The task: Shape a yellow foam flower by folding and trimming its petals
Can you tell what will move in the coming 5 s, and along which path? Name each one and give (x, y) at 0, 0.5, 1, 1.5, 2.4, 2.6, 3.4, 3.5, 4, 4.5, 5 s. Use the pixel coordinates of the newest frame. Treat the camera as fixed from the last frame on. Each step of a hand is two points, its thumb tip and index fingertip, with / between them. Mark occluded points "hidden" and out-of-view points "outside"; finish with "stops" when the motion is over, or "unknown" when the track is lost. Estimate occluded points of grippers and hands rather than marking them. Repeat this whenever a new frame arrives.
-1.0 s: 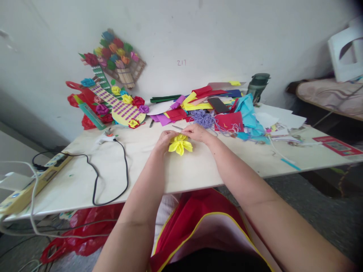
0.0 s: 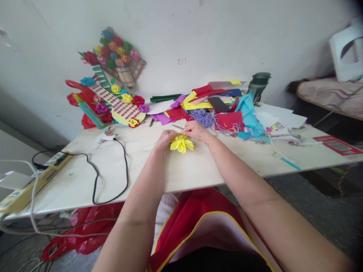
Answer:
left hand: (181, 134)/(179, 135) (179, 133)/(177, 135) (179, 131)/(177, 135) (181, 132)/(177, 136) (183, 133)/(179, 138) (183, 132)/(178, 138) (182, 131)/(179, 137) (182, 130)/(179, 136) (182, 131)/(179, 136) (184, 136)/(178, 129) (184, 137)/(178, 128)

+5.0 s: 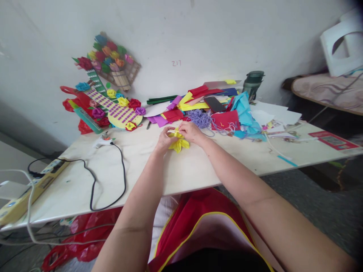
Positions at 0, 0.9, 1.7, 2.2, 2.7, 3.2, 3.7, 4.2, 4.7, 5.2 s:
left hand: (181, 138)/(175, 130) (179, 139)/(175, 126) (183, 141)/(178, 134) (180, 136)/(179, 135) (181, 134)/(177, 138) stops

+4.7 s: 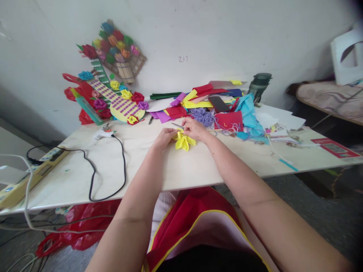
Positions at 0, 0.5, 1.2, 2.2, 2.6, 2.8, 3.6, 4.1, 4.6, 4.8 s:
left hand: (183, 132)/(178, 135) (182, 130)/(177, 134) (179, 128)/(178, 132) (179, 130)/(173, 133) (177, 126)/(177, 127) (177, 127)/(178, 126) (178, 130)/(177, 132) (173, 130)/(177, 129) stops

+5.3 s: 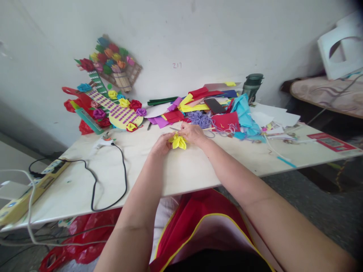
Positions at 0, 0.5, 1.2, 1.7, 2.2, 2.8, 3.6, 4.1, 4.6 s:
thin wooden stick: (206, 129) hidden hidden (207, 129) (208, 128) (185, 128) (187, 127) (187, 126) (183, 124)
right hand: (179, 133)/(180, 135) (178, 134)/(179, 136) (178, 133)/(178, 135) (179, 133)/(178, 133) (181, 131)/(179, 132) (184, 129)/(186, 131) (185, 131)/(186, 133) (185, 129)/(187, 131) (183, 129)/(184, 129)

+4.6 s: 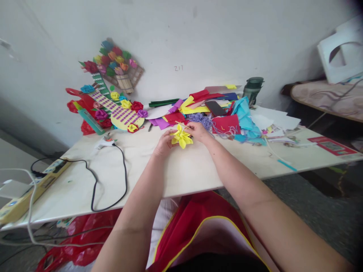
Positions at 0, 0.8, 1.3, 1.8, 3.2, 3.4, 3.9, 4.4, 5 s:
yellow foam flower: (181, 137) (181, 146) (181, 146) (182, 143) (182, 147) stops
thin wooden stick: (184, 125) hidden hidden (180, 131) (179, 133) hidden hidden hidden hidden
left hand: (176, 136)/(176, 132) (178, 137)/(175, 137) (178, 138)/(177, 138) (175, 135)/(174, 134) (180, 138)/(176, 138) (180, 139)/(177, 138) (179, 139)/(179, 138) (175, 137)/(176, 138) (176, 137)/(175, 140)
right hand: (184, 130)/(185, 131) (181, 138)/(182, 138) (182, 138)/(182, 138) (183, 137)/(183, 137) (181, 134)/(178, 134) (182, 135)/(178, 134) (181, 136)/(177, 135) stops

